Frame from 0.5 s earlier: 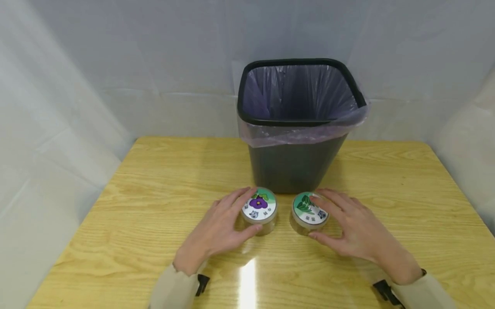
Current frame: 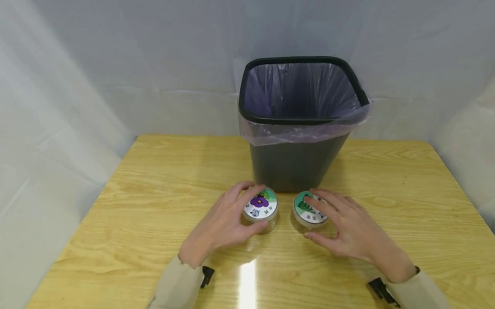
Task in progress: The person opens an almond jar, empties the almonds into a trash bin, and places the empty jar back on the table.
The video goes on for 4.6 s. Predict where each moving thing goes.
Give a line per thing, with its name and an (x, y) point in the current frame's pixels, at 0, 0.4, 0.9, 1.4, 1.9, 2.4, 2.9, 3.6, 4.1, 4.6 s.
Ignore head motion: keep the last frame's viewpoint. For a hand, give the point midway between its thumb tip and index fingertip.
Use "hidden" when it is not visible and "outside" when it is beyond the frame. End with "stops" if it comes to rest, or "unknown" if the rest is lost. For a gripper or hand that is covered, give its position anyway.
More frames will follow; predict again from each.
clear plastic almond jar: (261, 214) (261, 214) (262, 214) (262, 214) (258, 212) (260, 210) (268, 209) (274, 211) (278, 213) (277, 217)
jar lid with purple flower label: (260, 203) (260, 203) (260, 203) (258, 206) (247, 206) (243, 205) (246, 204) (249, 206) (253, 208) (252, 211)
left hand: (259, 203) (264, 206) (265, 205) (265, 208) (254, 206) (249, 203) (249, 200) (251, 200) (253, 205) (253, 210)

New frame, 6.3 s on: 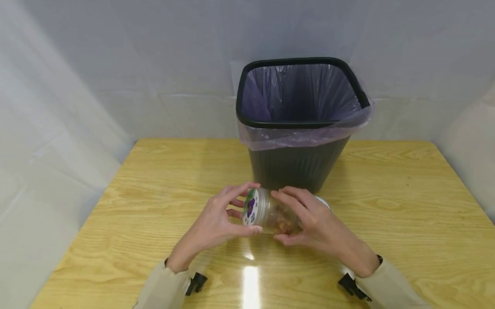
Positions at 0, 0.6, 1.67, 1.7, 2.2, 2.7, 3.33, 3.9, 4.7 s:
left hand: (253, 205) (254, 201) (252, 201) (252, 201) (252, 203) (247, 213) (248, 216) (248, 212) (249, 208)

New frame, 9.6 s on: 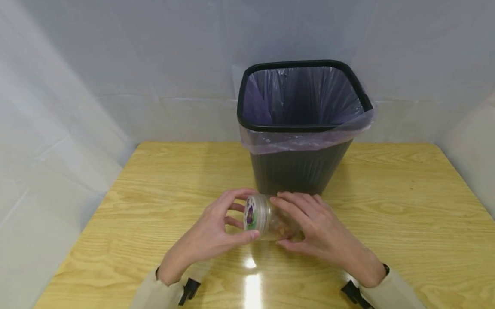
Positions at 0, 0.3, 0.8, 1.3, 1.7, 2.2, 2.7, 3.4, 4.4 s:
clear plastic almond jar: (278, 220) (278, 219) (278, 219) (277, 219) (277, 220) (278, 219) (279, 219) (281, 218) (288, 217)
jar lid with purple flower label: (252, 215) (252, 215) (253, 216) (251, 218) (250, 219) (250, 217) (247, 218) (230, 219) (218, 218)
left hand: (251, 210) (250, 209) (251, 215) (252, 217) (251, 216) (248, 212) (244, 214) (227, 214) (218, 215)
right hand: (268, 220) (268, 220) (269, 220) (268, 220) (268, 220) (269, 219) (270, 220) (275, 218) (282, 218)

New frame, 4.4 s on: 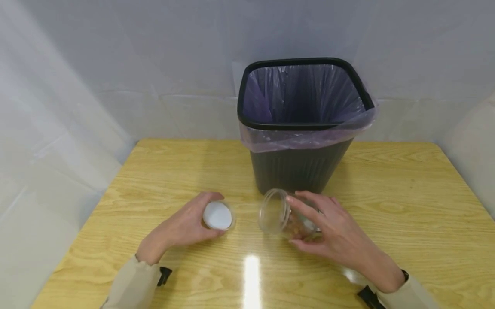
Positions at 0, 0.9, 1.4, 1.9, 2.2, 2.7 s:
clear plastic almond jar: (288, 215) (302, 210) (328, 203) (347, 196) (354, 194) hidden
left hand: (218, 213) (220, 215) (223, 215) (221, 202) (216, 175) unknown
right hand: (282, 216) (300, 213) (327, 206) (347, 201) (353, 200) unknown

